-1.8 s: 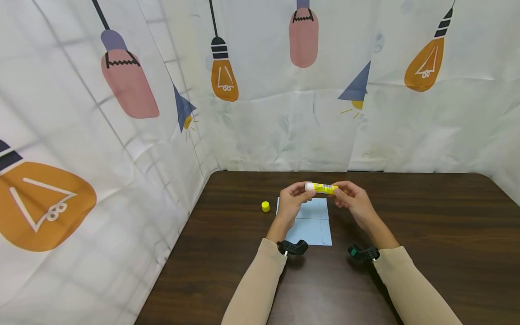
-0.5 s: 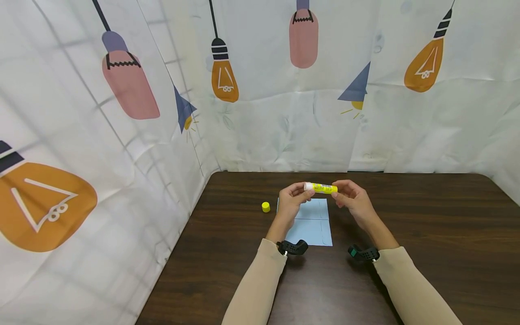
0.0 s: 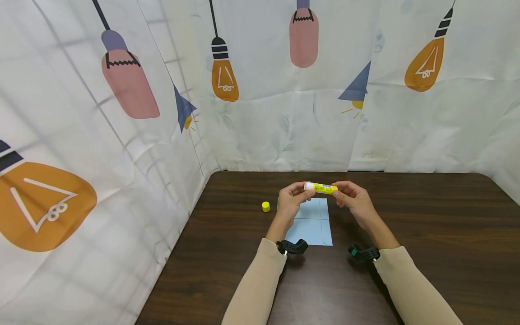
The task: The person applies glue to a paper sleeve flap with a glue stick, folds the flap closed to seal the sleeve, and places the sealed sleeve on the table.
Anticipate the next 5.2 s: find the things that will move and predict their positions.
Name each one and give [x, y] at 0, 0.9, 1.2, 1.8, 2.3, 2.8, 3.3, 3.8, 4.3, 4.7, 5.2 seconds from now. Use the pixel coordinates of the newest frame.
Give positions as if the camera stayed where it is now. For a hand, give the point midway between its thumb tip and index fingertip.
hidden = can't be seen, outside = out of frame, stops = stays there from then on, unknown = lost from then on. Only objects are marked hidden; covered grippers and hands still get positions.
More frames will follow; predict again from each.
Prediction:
left hand: [305, 188] [306, 188] [305, 188] [306, 189] [306, 189] [306, 189] [307, 189] [306, 190] [293, 189] [276, 187] [265, 190]

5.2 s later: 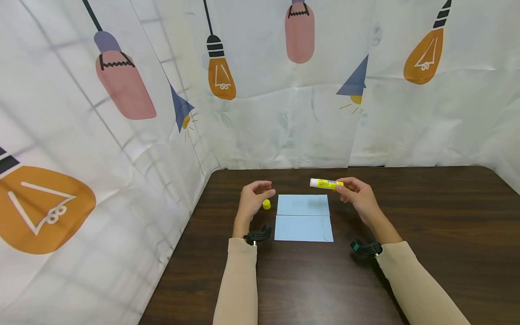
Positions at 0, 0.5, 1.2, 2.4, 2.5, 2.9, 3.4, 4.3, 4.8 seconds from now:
small yellow glue stick cap: [266, 204] [266, 204] [266, 204] [266, 199] [266, 196] [276, 190] [287, 190] [296, 186] [300, 185]
left hand: [265, 188] [258, 196] [259, 202] [260, 200] [261, 198] [270, 191] [280, 191] [288, 188] [293, 187]

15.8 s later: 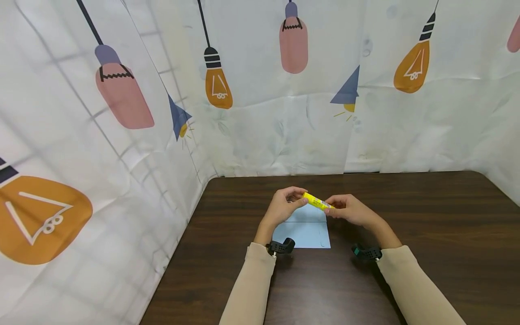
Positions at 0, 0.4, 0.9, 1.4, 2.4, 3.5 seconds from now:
yellow glue stick: [318, 203] [322, 206] [323, 208] [337, 194] [349, 195] [349, 197]
small yellow glue stick cap: [307, 197] [309, 201] [313, 202] [334, 180] [351, 187] [351, 187]
left hand: [301, 198] [303, 204] [302, 205] [298, 204] [278, 203] [262, 207]
right hand: [318, 212] [320, 213] [323, 215] [331, 204] [341, 201] [342, 204]

